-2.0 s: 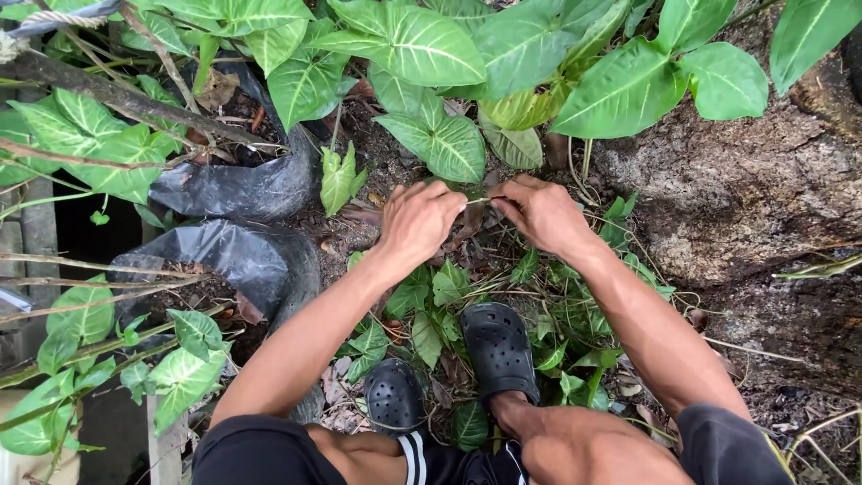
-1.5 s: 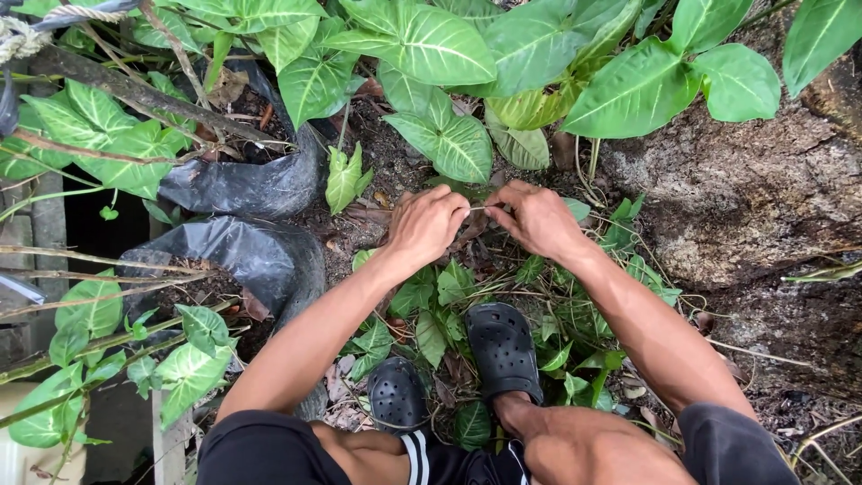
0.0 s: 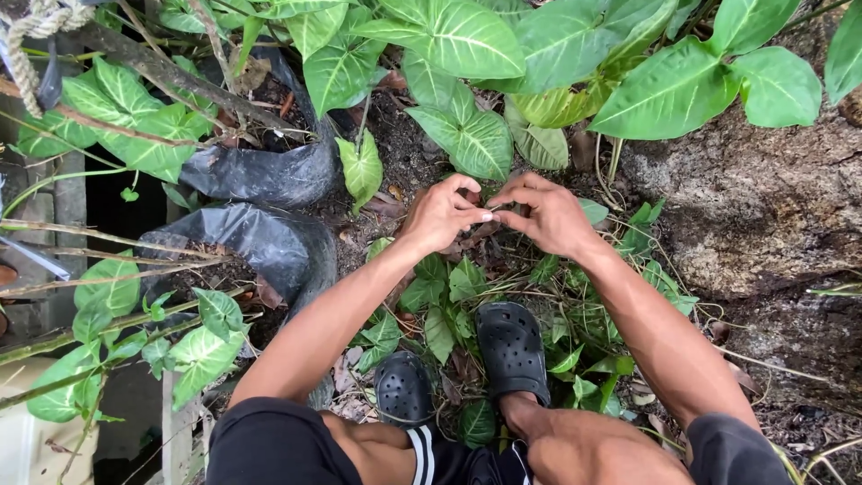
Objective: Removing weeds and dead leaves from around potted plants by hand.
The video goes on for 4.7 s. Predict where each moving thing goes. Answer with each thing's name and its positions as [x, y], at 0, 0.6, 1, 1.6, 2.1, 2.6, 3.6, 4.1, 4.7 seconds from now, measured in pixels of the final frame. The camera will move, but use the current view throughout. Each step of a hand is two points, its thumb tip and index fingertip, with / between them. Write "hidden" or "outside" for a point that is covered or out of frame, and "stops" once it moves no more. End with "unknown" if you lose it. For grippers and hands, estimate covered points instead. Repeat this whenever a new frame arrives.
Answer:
thin vine stem: [488, 210] [490, 206] [490, 210] [493, 213] [479, 211] [491, 206] [505, 232] [485, 218] [486, 215]
left hand: [487, 222]/[478, 193] [473, 214]/[477, 211] [476, 221]/[478, 224] [479, 228]/[485, 232] [476, 218]/[471, 204] [464, 215]/[467, 212] [490, 243]/[491, 249] [477, 226]/[476, 220] [471, 221]/[475, 219]
right hand: [497, 219]/[493, 207] [509, 210]/[507, 206] [507, 214]/[511, 210] [532, 174]/[539, 175] [492, 215]/[491, 207] [523, 211]/[523, 205] [533, 190]/[535, 192] [495, 221]/[496, 215] [503, 222]/[502, 217]

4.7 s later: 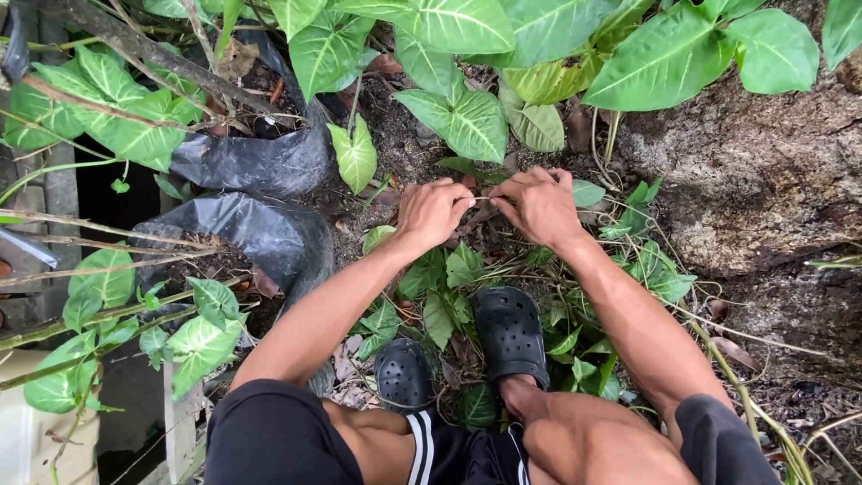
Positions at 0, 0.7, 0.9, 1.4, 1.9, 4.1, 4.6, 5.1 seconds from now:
thin vine stem: [482, 198] [479, 177] hidden hidden hidden hidden hidden hidden
left hand: [467, 204]/[471, 202] [468, 193]/[468, 199] [466, 207]/[470, 212] [454, 197]/[453, 184] [464, 173]/[468, 169] [433, 167]/[440, 156] [436, 168]/[441, 157] [430, 158]/[433, 145]
right hand: [499, 205]/[499, 200] [488, 179]/[492, 177] [537, 168]/[535, 167] [527, 185]/[525, 176] [528, 172]/[525, 162] unknown

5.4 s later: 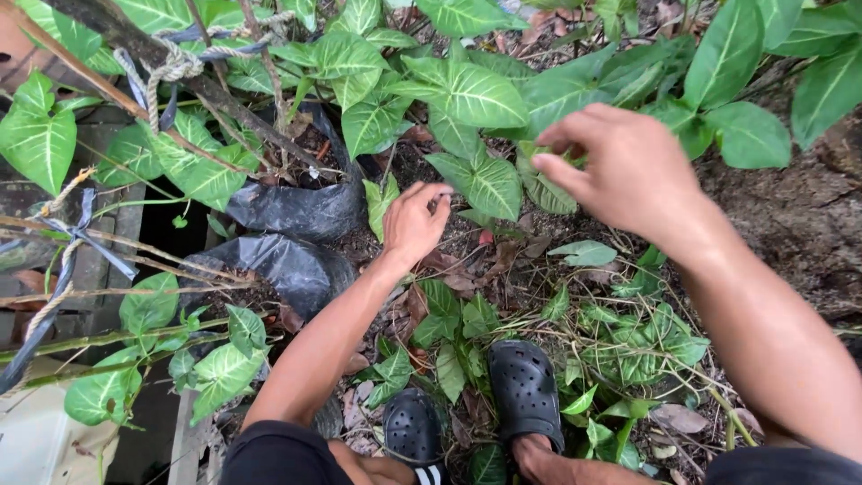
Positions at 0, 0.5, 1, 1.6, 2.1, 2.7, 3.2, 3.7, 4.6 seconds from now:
left hand: [448, 201]/[453, 192] [448, 185]/[454, 176] [441, 180]/[445, 172] [415, 213]/[424, 208] [414, 244]/[414, 238] [401, 261]/[400, 242] [402, 250]/[419, 229] [374, 244]/[383, 223] [363, 192]/[366, 197]
right hand: [540, 160]/[545, 147] [491, 170]/[494, 156] [509, 162]/[521, 146] [498, 204]/[495, 191] [521, 222]/[526, 218] [511, 259]/[511, 242] [513, 261]/[514, 243] [508, 262]/[509, 251] [510, 263]/[512, 253]

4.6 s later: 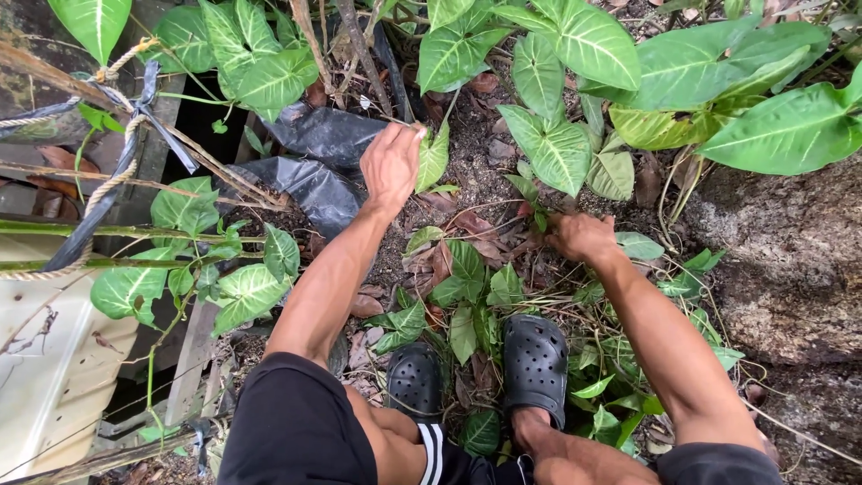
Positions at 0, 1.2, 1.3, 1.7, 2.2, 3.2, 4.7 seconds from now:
left hand: [420, 135]/[421, 140] [522, 163]/[525, 167] [513, 164]/[519, 167] [507, 159]/[519, 165] [476, 177]/[479, 178] [486, 199]/[493, 193] [457, 215]/[464, 215]
right hand: [550, 240]/[552, 231] [535, 200]/[539, 185] [536, 195]/[544, 177] [519, 181]/[515, 167] [546, 222]/[562, 229] [546, 216]/[566, 232] [532, 227]/[527, 211]

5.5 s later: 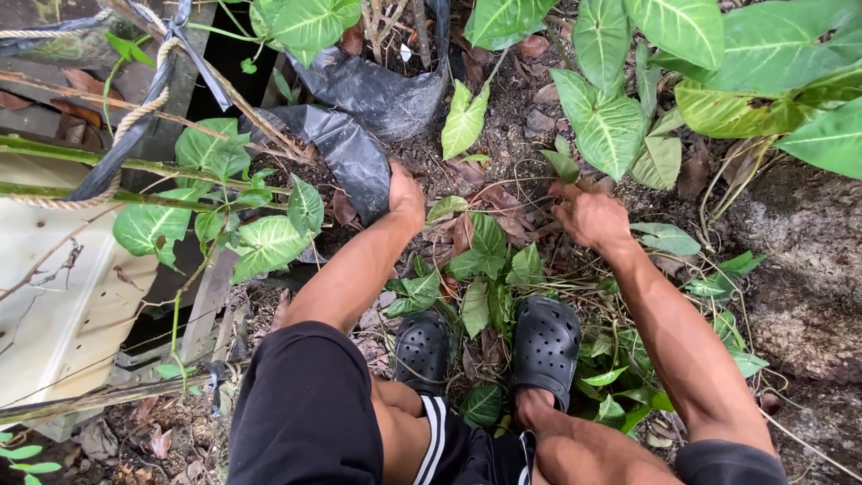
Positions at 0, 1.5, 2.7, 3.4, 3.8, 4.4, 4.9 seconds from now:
bunch of pulled leafy weeds: [646, 321] [646, 321] [672, 349] [645, 349] [660, 340] stops
left hand: [418, 195]/[409, 188] [579, 242]/[584, 237] [579, 234]/[584, 231] [575, 236]/[582, 234] [571, 226]/[577, 223] [576, 217]/[582, 214] [577, 219]/[580, 214]
right hand: [564, 209]/[561, 192] [659, 266]/[681, 239] [726, 307]/[716, 300] [622, 304]/[618, 295] [718, 240]/[742, 212] [724, 157]/[708, 164] [820, 146]/[799, 151]

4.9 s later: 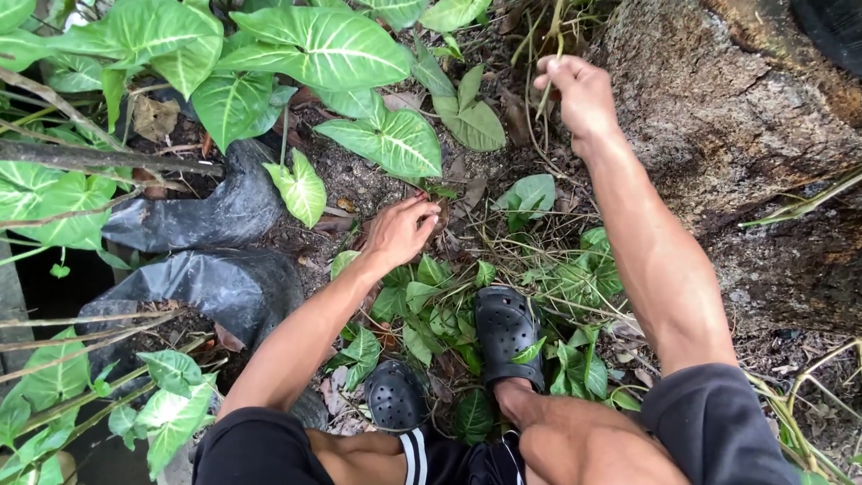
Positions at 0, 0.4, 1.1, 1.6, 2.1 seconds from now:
left hand: [435, 220]/[438, 211] [434, 217]/[437, 207] [444, 121]/[429, 108] [353, 46]/outside [402, 150]/[399, 133]
right hand: [553, 67]/[540, 80] [543, 102]/[546, 80] [503, 32]/[517, 30] outside [476, 82]/[486, 79]

